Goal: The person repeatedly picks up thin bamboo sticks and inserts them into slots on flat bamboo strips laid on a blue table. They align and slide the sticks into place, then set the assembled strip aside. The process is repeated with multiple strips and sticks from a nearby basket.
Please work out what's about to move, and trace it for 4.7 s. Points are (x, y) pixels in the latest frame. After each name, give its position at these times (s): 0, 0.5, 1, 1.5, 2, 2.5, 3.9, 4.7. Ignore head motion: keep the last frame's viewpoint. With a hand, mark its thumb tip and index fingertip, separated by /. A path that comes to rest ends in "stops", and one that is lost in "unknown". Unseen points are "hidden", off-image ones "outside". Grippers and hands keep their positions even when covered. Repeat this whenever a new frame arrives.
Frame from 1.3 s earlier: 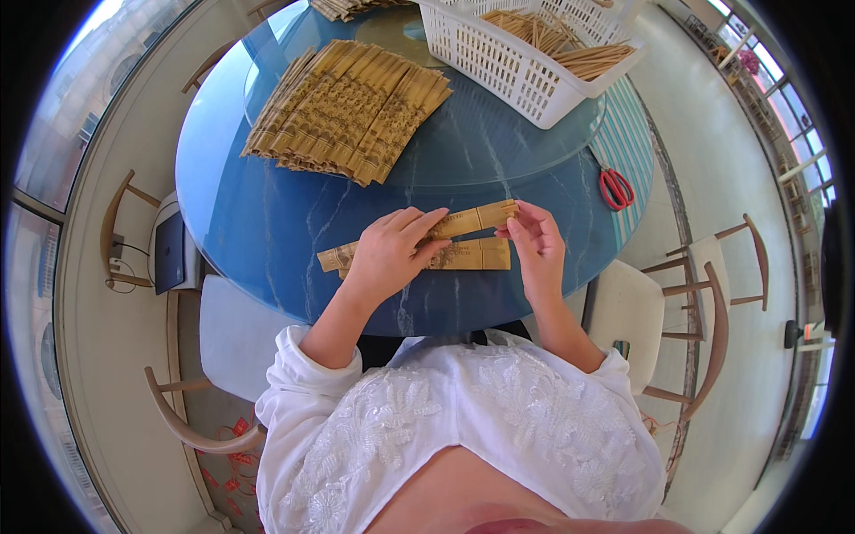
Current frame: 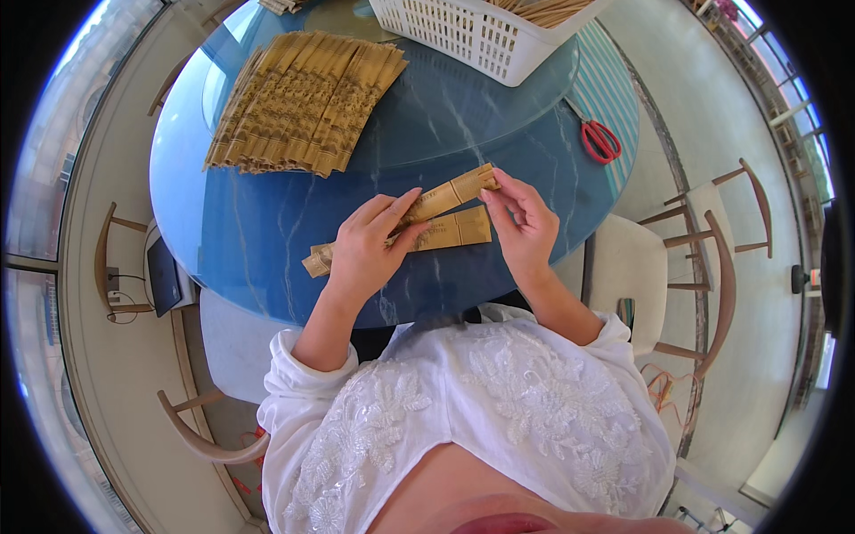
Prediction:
printed tan bamboo-style sleeve strip: (419, 208) (410, 212) (405, 215) (425, 219) (435, 211) (434, 205) (417, 211) (247, 89)
left hand: (422, 225)/(419, 189) (417, 229)/(413, 198) (421, 229)/(420, 198) (386, 249)/(377, 210) (339, 241)/(343, 244) (341, 236)/(348, 237) (317, 246)/(322, 243) (204, 144)/(211, 143)
right hand: (484, 196)/(494, 169) (478, 204)/(482, 182) (485, 199)/(486, 186) (520, 192)/(520, 184) (536, 188)/(536, 180) (535, 178)/(535, 171) (518, 180)/(518, 168) (537, 185)/(535, 170)

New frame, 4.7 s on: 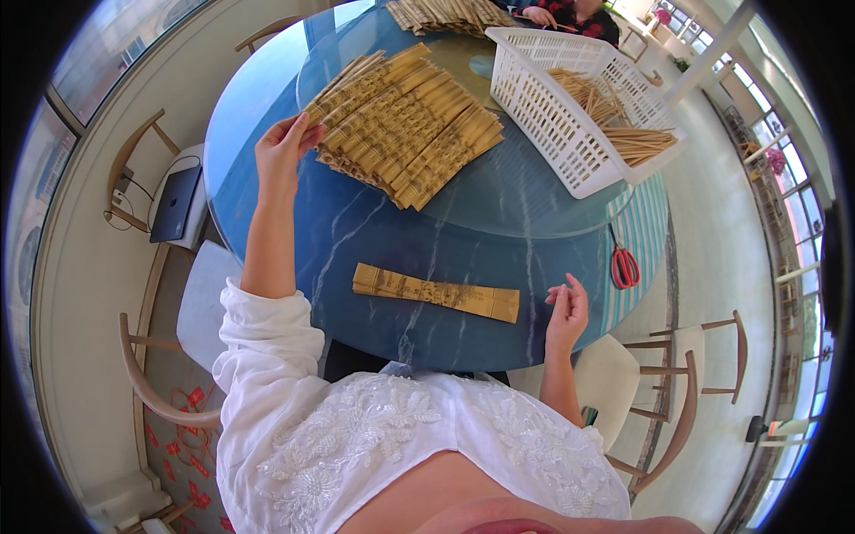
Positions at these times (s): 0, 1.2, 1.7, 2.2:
left hand: (302, 114)/(306, 116) (434, 308)/(457, 279) (429, 312)/(452, 285) (426, 309)/(447, 285)
right hand: (564, 288)/(567, 275) (603, 114)/(603, 99) (623, 181)/(625, 167) (582, 149)/(587, 154)

